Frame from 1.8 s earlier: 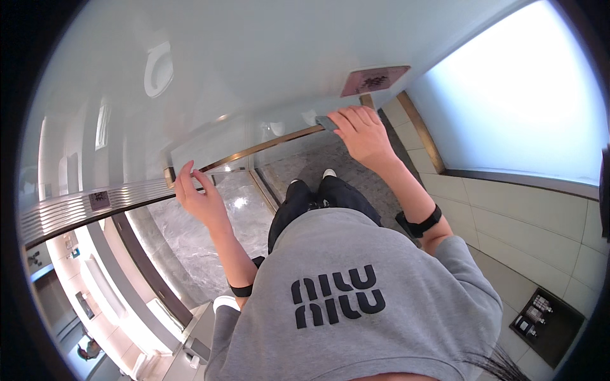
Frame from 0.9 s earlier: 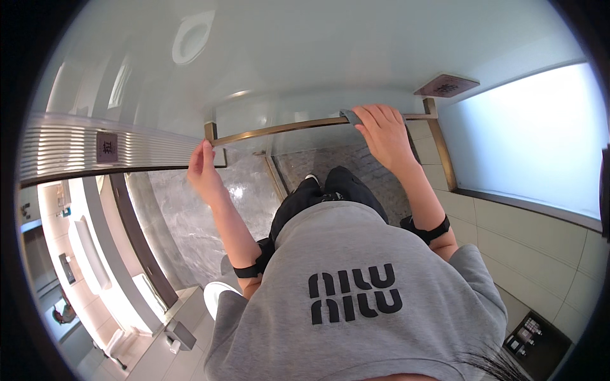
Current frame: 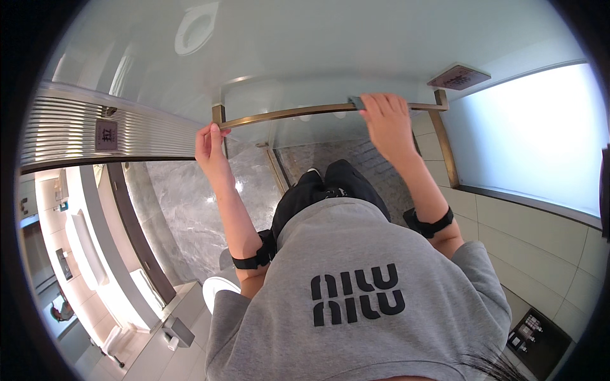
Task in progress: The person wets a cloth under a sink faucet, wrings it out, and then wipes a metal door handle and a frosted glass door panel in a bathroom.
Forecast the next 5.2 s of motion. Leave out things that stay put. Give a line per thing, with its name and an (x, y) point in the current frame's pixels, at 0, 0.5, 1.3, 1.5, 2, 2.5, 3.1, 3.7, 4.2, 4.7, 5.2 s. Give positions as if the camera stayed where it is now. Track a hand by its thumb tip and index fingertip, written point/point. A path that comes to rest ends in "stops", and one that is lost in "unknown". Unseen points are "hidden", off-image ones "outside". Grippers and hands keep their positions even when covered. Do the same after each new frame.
gray cleaning cloth: (362, 103) (273, 110) (308, 107) (375, 103) (330, 106) (392, 102) (257, 110) (403, 100) (306, 106) (397, 99) (324, 103)
right hand: (361, 112)/(360, 97) (265, 127)/(261, 112) (298, 121)/(297, 106) (374, 113)/(374, 96) (315, 116)/(313, 103) (391, 106)/(391, 96) (239, 124)/(249, 128) (398, 100)/(399, 101) (291, 116)/(295, 113) (393, 104)/(395, 102) (338, 103)/(338, 102)

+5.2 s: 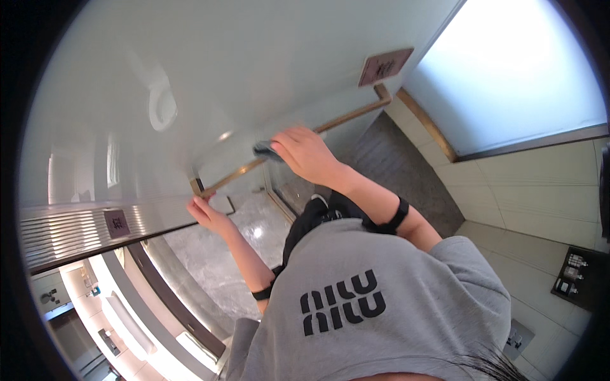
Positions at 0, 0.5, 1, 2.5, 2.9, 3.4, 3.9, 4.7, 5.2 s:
gray cleaning cloth: (270, 150) (488, 45) outside (202, 181) (249, 156) (332, 55) (347, 92) (414, 95) (398, 87)
left hand: (196, 199)/(202, 197) (198, 203)/(200, 196) (207, 193)/(219, 182) (251, 186)/(243, 165) (263, 190)/(257, 174) (241, 195)/(240, 181) (293, 128)/(290, 92) (401, 91)/(395, 77) (366, 89)/(359, 80)
right hand: (280, 144)/(282, 143) (513, 73)/(504, 50) outside (207, 201)/(193, 201) (258, 169)/(239, 165) (386, 37)/(345, 15) (408, 72)/(343, 41) (458, 96)/(437, 57) (424, 96)/(425, 56)

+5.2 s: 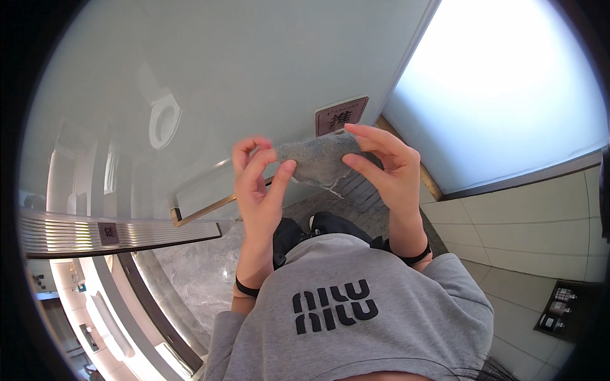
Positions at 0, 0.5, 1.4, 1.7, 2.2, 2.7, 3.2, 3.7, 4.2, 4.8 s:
gray cleaning cloth: (317, 159) (317, 177) (284, 79) (267, 116) (254, 108) (292, 91) (335, 72) (201, 174) (160, 207) (131, 219)
left hand: (289, 162)/(283, 154) (307, 182)/(301, 172) (182, 215)/(179, 211) (182, 217)/(181, 215) (183, 215)/(192, 212) (185, 215)/(194, 213) (198, 216)/(214, 216) (209, 218)/(226, 221) (210, 220)/(228, 225) (210, 220)/(229, 225)
right hand: (346, 164)/(349, 125) (307, 210)/(296, 180) (263, 94)/(265, 64) (272, 127)/(245, 114) (274, 107)/(242, 95) (292, 99)/(276, 78) (306, 74)/(342, 52) (205, 175)/(182, 172) (170, 205)/(148, 206) (142, 218)/(122, 222)

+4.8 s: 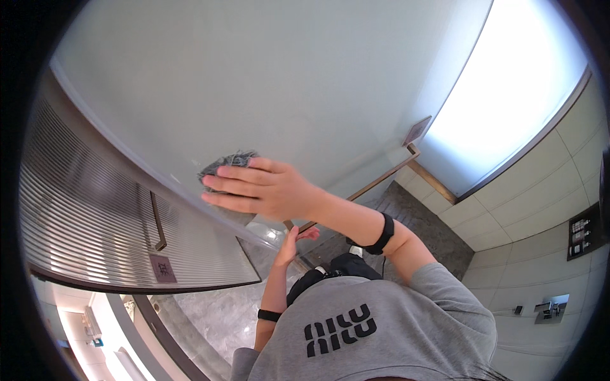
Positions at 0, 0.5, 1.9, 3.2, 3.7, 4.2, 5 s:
gray cleaning cloth: (230, 182) (196, 176) (304, 113) (320, 152) (406, 104) (445, 97) (447, 95)
right hand: (249, 181)/(213, 184) (217, 174)/(172, 165) (281, 141)/(264, 112) (322, 157)/(308, 146) (390, 109)/(411, 94) (434, 95)/(441, 88) (436, 95)/(444, 91)

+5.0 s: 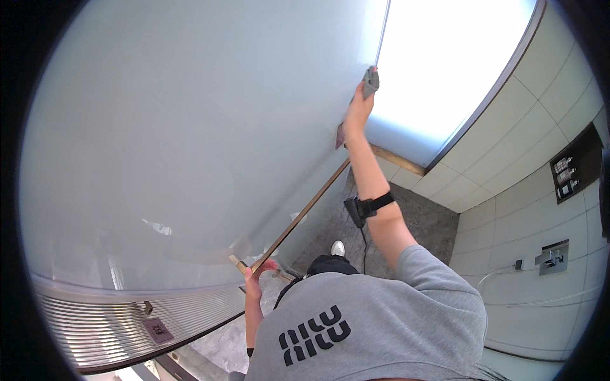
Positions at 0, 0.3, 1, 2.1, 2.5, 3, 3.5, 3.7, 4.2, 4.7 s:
gray cleaning cloth: (370, 82) (310, 131) (307, 140) (347, 59) (231, 120) (346, 40) (193, 101) (210, 81) (239, 88) (165, 242)
right hand: (356, 86)/(365, 78) (307, 134)/(319, 109) (304, 148)/(315, 118) (332, 72)/(342, 49) (251, 123)/(221, 102) (327, 52)/(345, 30) (203, 134)/(165, 113) (205, 116)/(197, 74) (226, 120)/(206, 79) (186, 241)/(156, 250)

